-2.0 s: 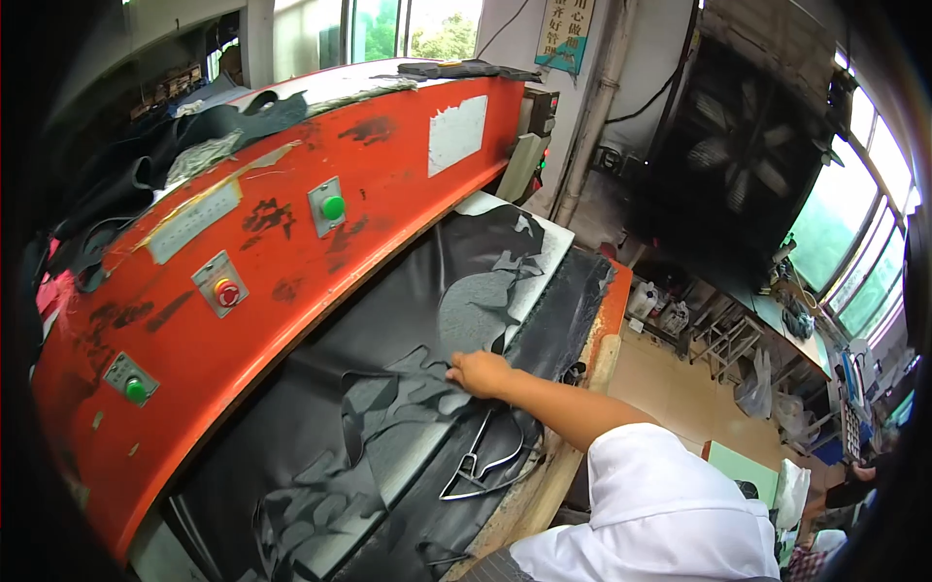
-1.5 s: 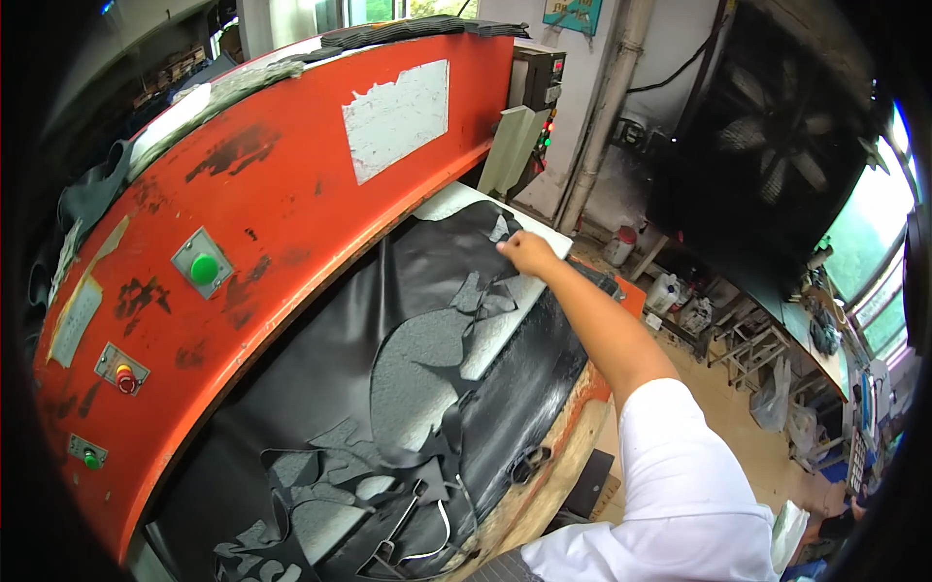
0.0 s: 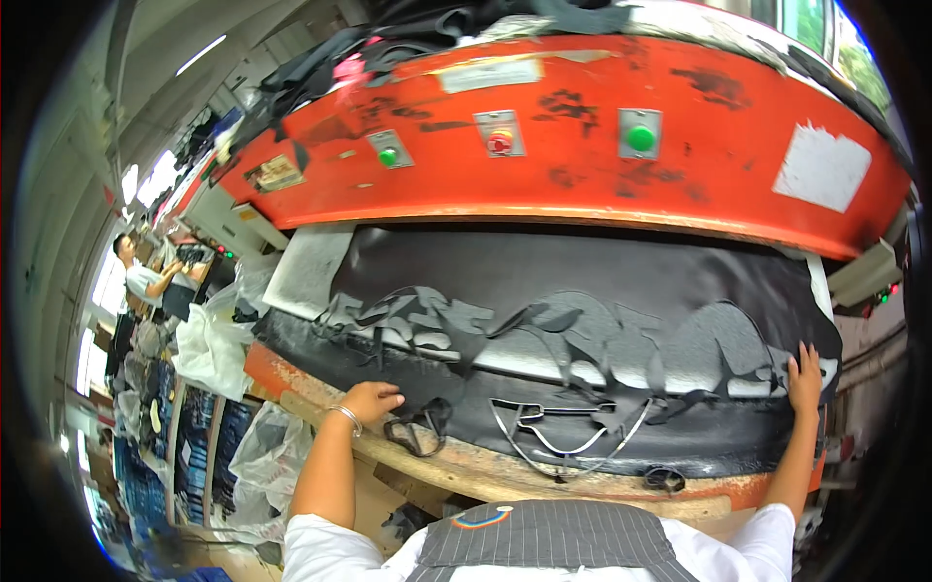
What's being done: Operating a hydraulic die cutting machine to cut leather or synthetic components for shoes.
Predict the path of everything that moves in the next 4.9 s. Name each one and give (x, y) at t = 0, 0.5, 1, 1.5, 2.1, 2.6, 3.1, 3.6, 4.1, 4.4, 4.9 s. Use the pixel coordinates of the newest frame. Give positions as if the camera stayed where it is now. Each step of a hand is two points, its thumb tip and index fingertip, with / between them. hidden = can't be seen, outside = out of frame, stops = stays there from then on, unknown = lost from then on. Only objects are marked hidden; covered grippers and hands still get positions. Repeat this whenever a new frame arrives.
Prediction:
large curved steel cutting die: (561, 434) (561, 434) (561, 434) (561, 434) (517, 448) (378, 280) (379, 263) (392, 263) (389, 262) (378, 266) hidden
black leather sheet: (575, 298) (506, 289) (493, 280) (570, 269) (499, 299) stops
left hand: (399, 399)/(392, 383) (346, 260)/(342, 264) (361, 240)/(354, 233) (396, 206)/(384, 200) (387, 277)/(386, 254) (375, 256)/(373, 237) (357, 278)/(357, 264) (362, 252)/(358, 239) (356, 251)/(353, 241) (333, 259)/(333, 252) (387, 198)/(387, 213)
right hand: (791, 360)/(803, 345) (483, 416)/(494, 389) (400, 419)/(417, 403) (613, 433)/(634, 421) (516, 507)/(553, 477) (360, 327)/(382, 294) (367, 297)/(379, 267) (409, 291)/(424, 269) (406, 289)/(421, 267) (413, 280)/(440, 240) (673, 157)/(726, 193)

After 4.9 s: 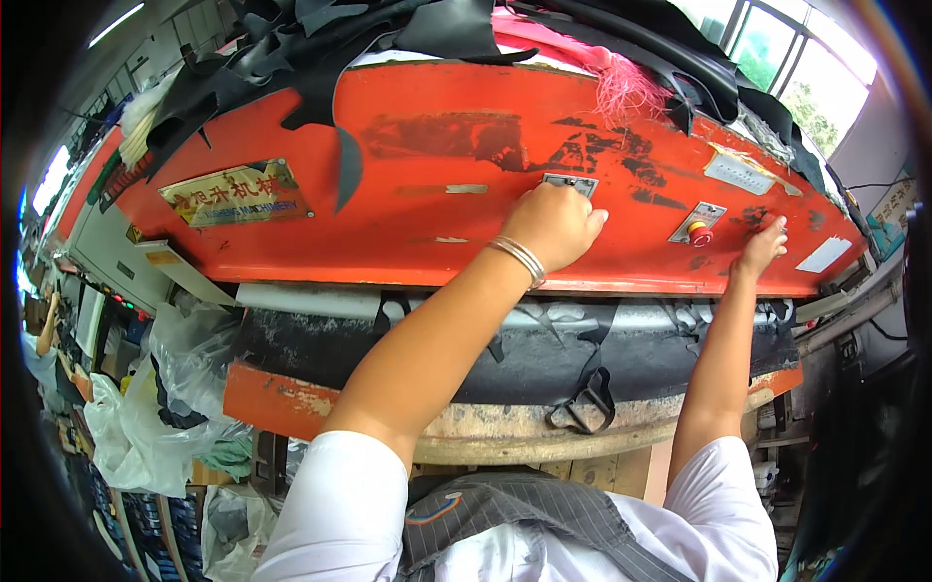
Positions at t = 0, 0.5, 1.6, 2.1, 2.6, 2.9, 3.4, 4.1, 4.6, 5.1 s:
large curved steel cutting die: hidden hidden (456, 274) (478, 284) (547, 260) (503, 266) (495, 273) (492, 280) (489, 286) (539, 286)
left hand: (608, 225)/(580, 240) (385, 547)/(392, 533) (226, 498)/outside (222, 516)/outside (435, 454)/(465, 430) (417, 296)/(412, 277) (413, 289)/(409, 283) (405, 290)/(401, 281) (409, 295)/(407, 287) (498, 279)/(493, 278)
right hand: (785, 222)/(785, 237) (546, 428)/(550, 393) (451, 290)/(436, 285) (449, 286)/(440, 274) (587, 255)/(592, 252) (548, 254)/(556, 254) (553, 289)/(560, 262) (558, 308)/(568, 270) (560, 312)/(569, 278) (765, 263)/(763, 256)

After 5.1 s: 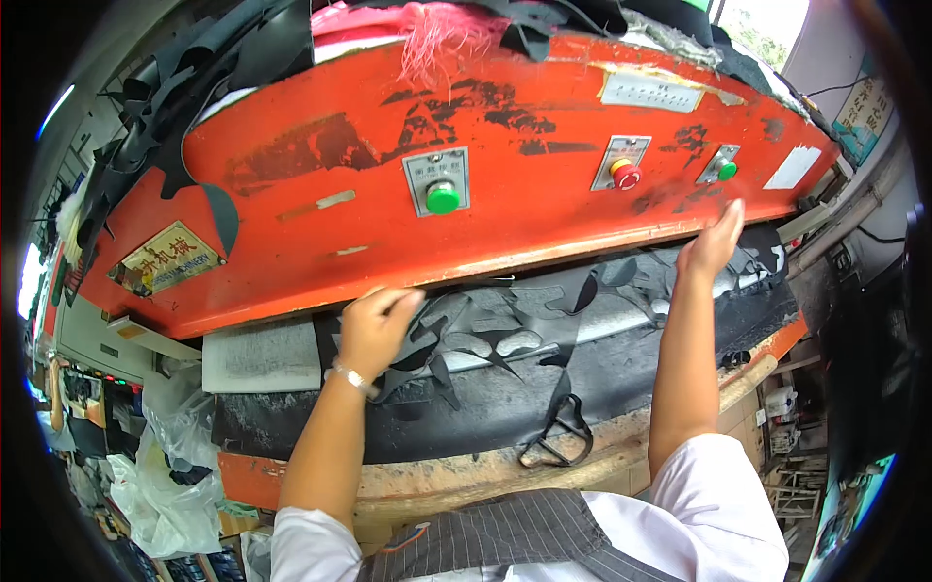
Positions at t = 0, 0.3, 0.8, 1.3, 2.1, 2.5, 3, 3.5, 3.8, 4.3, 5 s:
large curved steel cutting die: (492, 279) (492, 279) (492, 279) (492, 279) (451, 298) (519, 391) (577, 285) (559, 286) (563, 282) (565, 285) hidden
sliding press table with white cutting board: (517, 400) (517, 400) (501, 374) (495, 411) (549, 429) stops
left hand: (410, 299)/(407, 298) (491, 209)/(465, 233) (448, 464)/(440, 464) (465, 501)/(453, 503) (398, 283)/(395, 275) (495, 463)/(496, 464) (530, 329)/(517, 309) (529, 333)/(515, 319) (527, 329)/(515, 314) (527, 330)/(516, 315) (508, 333)/(492, 345)
right hand: (730, 203)/(727, 195) (726, 138)/(738, 153) (682, 195)/(675, 175) (515, 416)/(510, 400) (483, 425)/(473, 407) (565, 408)/(535, 365) (592, 343)/(592, 303) (574, 337)/(565, 286) (605, 314)/(605, 271) (602, 314)/(611, 288) (767, 210)/(786, 200)

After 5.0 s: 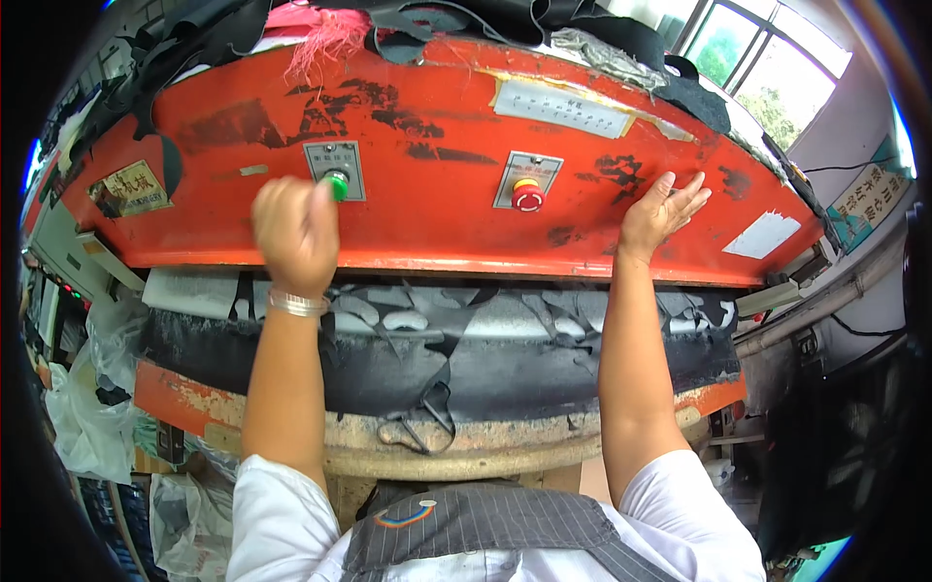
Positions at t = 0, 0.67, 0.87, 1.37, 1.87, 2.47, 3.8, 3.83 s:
large curved steel cutting die: hidden hidden hidden (459, 215) (503, 181) (499, 197) (529, 191) (529, 191)
sliding press table with white cutting board: (437, 378) (455, 349) (452, 351) (446, 375) stops
left hand: (327, 179)/(320, 194) (504, 453)/(503, 427) (506, 450)/(503, 429) (449, 280)/(441, 268) (420, 268)/(415, 250) (419, 228)/(415, 217) (375, 191)/(371, 189) (358, 177)/(356, 184)
right hand: (670, 173)/(704, 176) (533, 448)/(532, 424) (537, 446)/(535, 424) (436, 239)/(422, 235) (527, 133)/(528, 129) (528, 198)/(532, 198) (617, 190)/(636, 176) (643, 176)/(657, 167)

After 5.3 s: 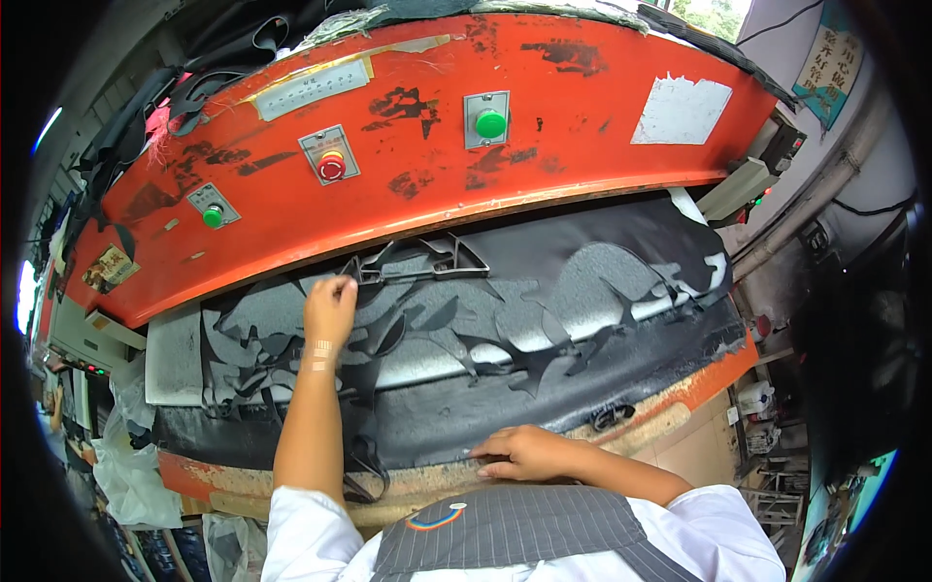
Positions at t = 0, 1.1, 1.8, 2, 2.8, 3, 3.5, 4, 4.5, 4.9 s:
large curved steel cutting die: (415, 260) (531, 303) (519, 243) (517, 243) (523, 252) (538, 262) (538, 262) (538, 262) (538, 262) (521, 244)
sliding press table with white cutting board: (444, 419) (444, 419) (444, 419) (444, 419) (444, 419) (444, 419) (444, 419) (469, 405) (487, 408) (506, 419)
left hand: (352, 283)/(347, 281) (469, 369)/(458, 349) (488, 291)/(477, 280) (483, 292)/(472, 279) (483, 292)/(471, 277) (339, 282)/(334, 279) (169, 273)/(141, 291) (545, 480)/(533, 471) (541, 463)/(525, 466) (502, 296)/(494, 286)
right hand: (486, 478)/(473, 456) (525, 339)/(524, 315) (533, 287)/(517, 254) (541, 285)/(531, 239) (551, 281)/(560, 244) (566, 257)/(581, 211) (523, 216)/(547, 210) (578, 474)/(573, 452) (608, 445)/(600, 437) (480, 277)/(476, 275)

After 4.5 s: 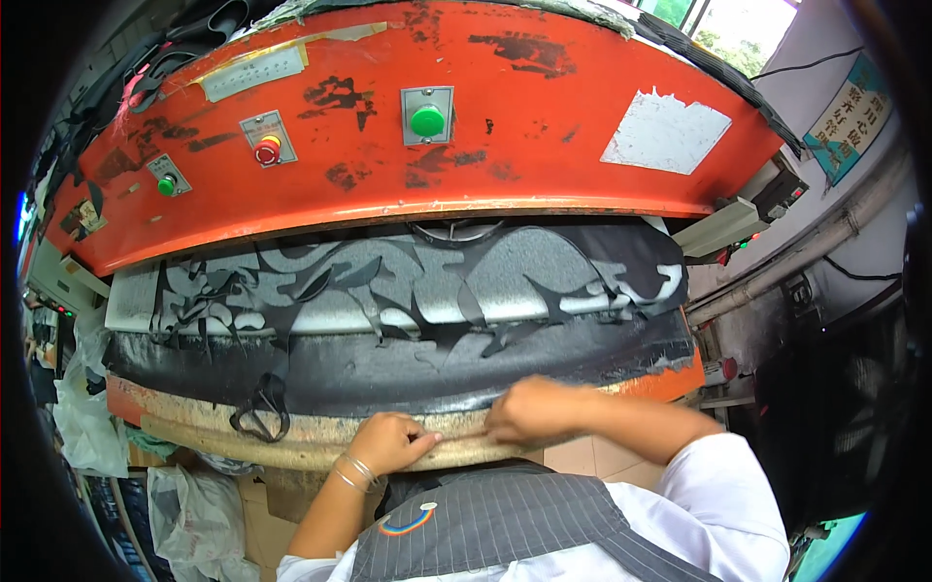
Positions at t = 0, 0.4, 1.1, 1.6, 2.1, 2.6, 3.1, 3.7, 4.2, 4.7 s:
large curved steel cutting die: (457, 230) (455, 219) (498, 200) (488, 199) (496, 199) (496, 205) hidden hidden hidden hidden
sliding press table with white cutting board: (400, 378) (416, 392) (416, 392) (416, 392) (416, 392) (416, 392) (416, 392) (350, 379) (341, 320) (344, 387)
left hand: (436, 441)/(423, 442) (429, 268)/(423, 257) (424, 248)/(416, 212) (405, 234)/(401, 227) (404, 234)/(401, 226) (412, 235)/(408, 227) (212, 189)/(176, 195) (438, 411)/(433, 414) (503, 350)/(488, 352) (501, 416)/(489, 423)
right hand: (510, 438)/(503, 428) (412, 246)/(410, 244) (532, 193)/(535, 190) (532, 227)/(541, 199) (540, 243)/(550, 211) (542, 246)/(554, 214) (470, 180)/(488, 134) (527, 224)/(535, 214) (536, 162)/(532, 137) (570, 199)/(585, 159)

